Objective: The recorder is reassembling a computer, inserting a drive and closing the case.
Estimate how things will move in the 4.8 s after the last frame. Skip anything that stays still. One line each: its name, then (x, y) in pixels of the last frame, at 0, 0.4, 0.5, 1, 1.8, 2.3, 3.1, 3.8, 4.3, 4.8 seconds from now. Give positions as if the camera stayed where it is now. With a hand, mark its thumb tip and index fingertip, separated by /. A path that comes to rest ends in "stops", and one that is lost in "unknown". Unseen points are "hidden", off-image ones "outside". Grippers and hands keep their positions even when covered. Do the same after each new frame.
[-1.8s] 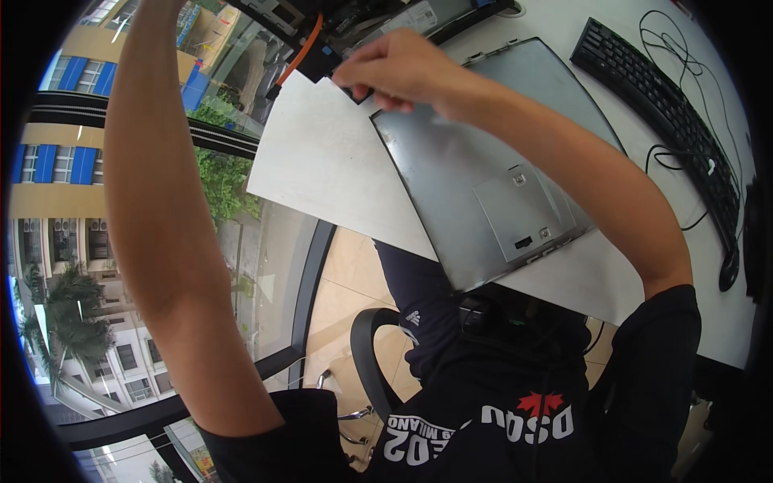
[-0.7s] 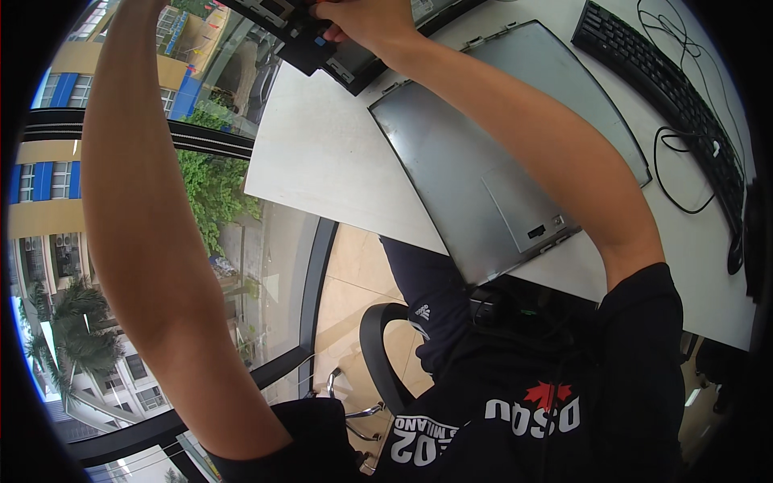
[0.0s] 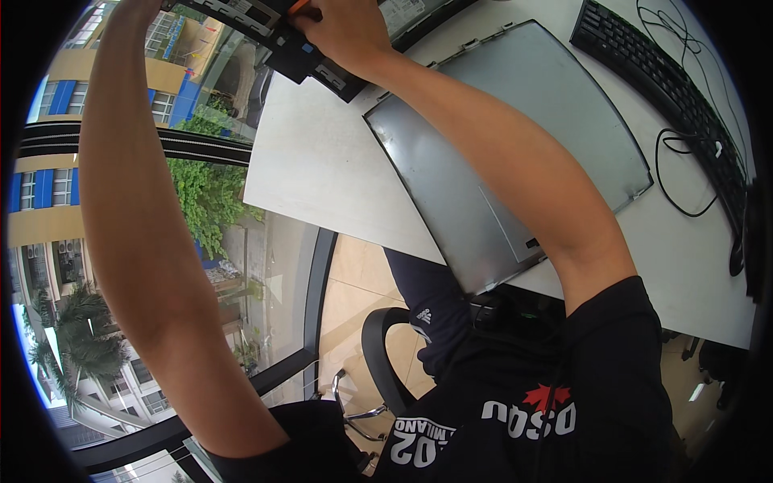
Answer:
orange SATA cable: (298, 6) (296, 6) (299, 6) (300, 6) (305, 3) (302, 3) (325, 1) (305, 4) (305, 7) (317, 3)

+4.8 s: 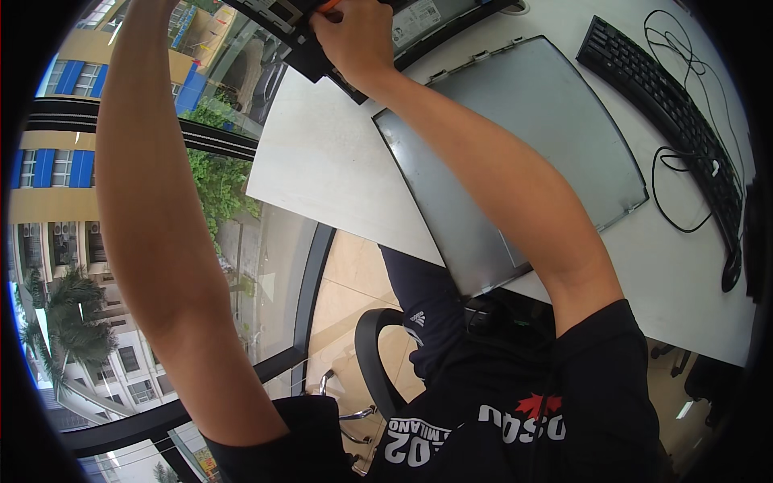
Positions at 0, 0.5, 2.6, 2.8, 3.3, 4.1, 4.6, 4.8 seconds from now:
black desktop computer case: (312, 36) (304, 28) outside outside outside outside outside outside
metal case side panel: (511, 163) (511, 163) (507, 128) (513, 123) (518, 122) (501, 111) (410, 5) outside
orange SATA cable: (329, 6) (325, 2) (350, 25) (350, 25) (350, 25) (350, 25) hidden hidden
right hand: (311, 18)/(320, 25) (307, 19)/(315, 22) (543, 248)/(497, 180) (551, 242)/(501, 175) (557, 236)/(509, 169) (567, 178)/(523, 84) unknown

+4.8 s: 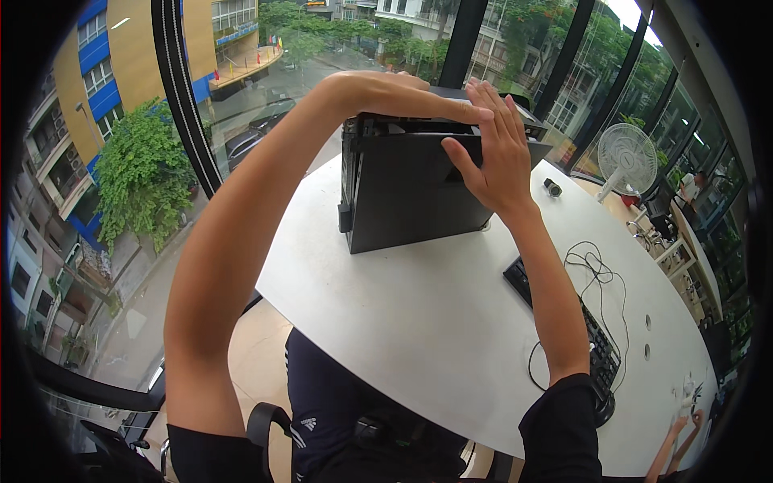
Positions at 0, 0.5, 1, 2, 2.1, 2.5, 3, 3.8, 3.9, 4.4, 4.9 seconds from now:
metal case side panel: (425, 190) (424, 181) (431, 182) (424, 185) (424, 185) (427, 180) (422, 178) (426, 168) (427, 166) (422, 165) (418, 161)
left hand: (475, 129)/(419, 98) (439, 150)/(412, 90) (433, 147)/(412, 89) (426, 138)/(409, 86) (428, 140)/(409, 88) (426, 131)/(410, 85) (428, 134)/(407, 84) (427, 128)/(407, 79) (421, 120)/(402, 76) (406, 115)/(392, 77) (409, 120)/(386, 80)
right hand: (441, 141)/(472, 89) (459, 155)/(496, 106) (595, 154)/(623, 97) (467, 84)/(459, 97) (467, 80)/(460, 97) (471, 78)/(465, 94) (462, 132)/(477, 103) (397, 213)/(443, 175) (376, 226)/(422, 179) (335, 250)/(376, 190) (334, 244)/(380, 187)

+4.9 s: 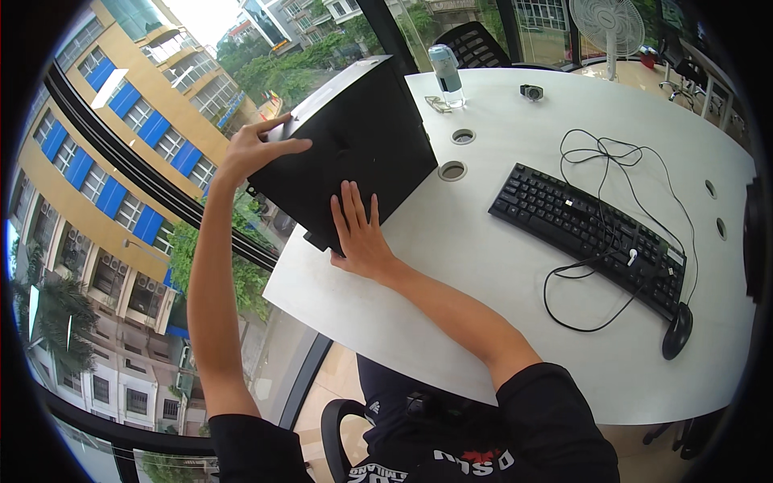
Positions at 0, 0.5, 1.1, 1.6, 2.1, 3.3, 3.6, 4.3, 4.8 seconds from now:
black desktop computer case: (348, 151) (345, 147) (344, 159) (350, 161) (369, 174) (374, 192) (372, 192) (364, 193) (364, 193)
metal case side panel: (353, 159) (351, 155) (349, 163) (359, 166) (406, 168) (415, 183) (412, 182) (403, 188) (403, 188)
black USB mouse cable: (604, 152) (604, 152) (604, 152) (604, 152) (604, 152) (596, 154) (597, 161) (540, 301) (464, 286)
left hand: (303, 145)/(287, 120) (307, 147)/(285, 119) (245, 130)/(267, 137) (295, 210)/(334, 215) (339, 236)/(369, 224) (381, 241)/(384, 226) (378, 244)/(381, 229) (417, 303)/(439, 297) (269, 323)/(275, 304)
right hand: (334, 256)/(334, 198) (335, 253)/(339, 198) (366, 217)/(385, 171) (391, 187)/(416, 169) (411, 166)/(422, 157) (589, 188)/(598, 181) (581, 210)/(584, 201) (430, 331)/(436, 313) (625, 248)/(639, 254)

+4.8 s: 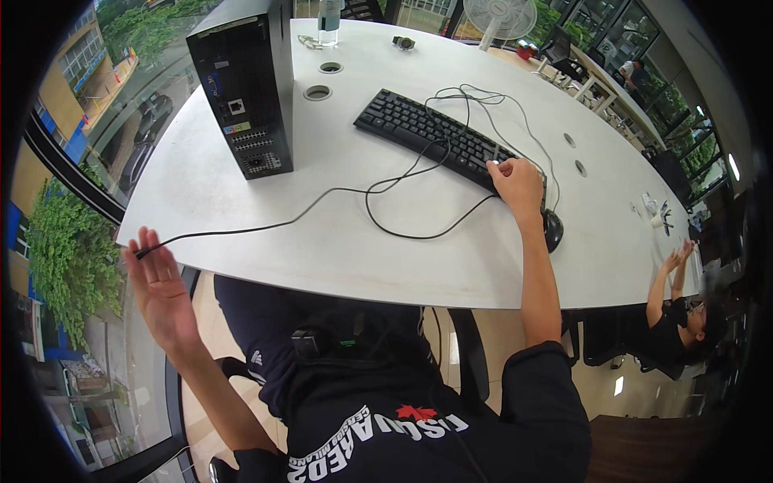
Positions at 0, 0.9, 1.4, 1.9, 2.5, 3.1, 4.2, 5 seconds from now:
black USB mouse cable: (338, 190) (239, 237) (274, 208) (294, 219) (288, 236) (289, 239) (295, 227) (290, 225)
white wireless earbud: (495, 163) (323, 203) (420, 217) (584, 242) stops
left hand: (130, 262)/(135, 238) (118, 264)/(131, 248) (141, 329)/(146, 313) (131, 319)/(137, 296) (101, 241)/(104, 216) (185, 111)/(177, 115) (196, 118)/(187, 124) (202, 105)/(169, 85)
right hand: (491, 165)/(503, 172) (345, 205)/(348, 199) (444, 222)/(447, 217) (584, 240)/(587, 245) (582, 250)/(582, 250) (570, 303)/(574, 283) (572, 313)/(571, 291) (571, 308)/(568, 290)

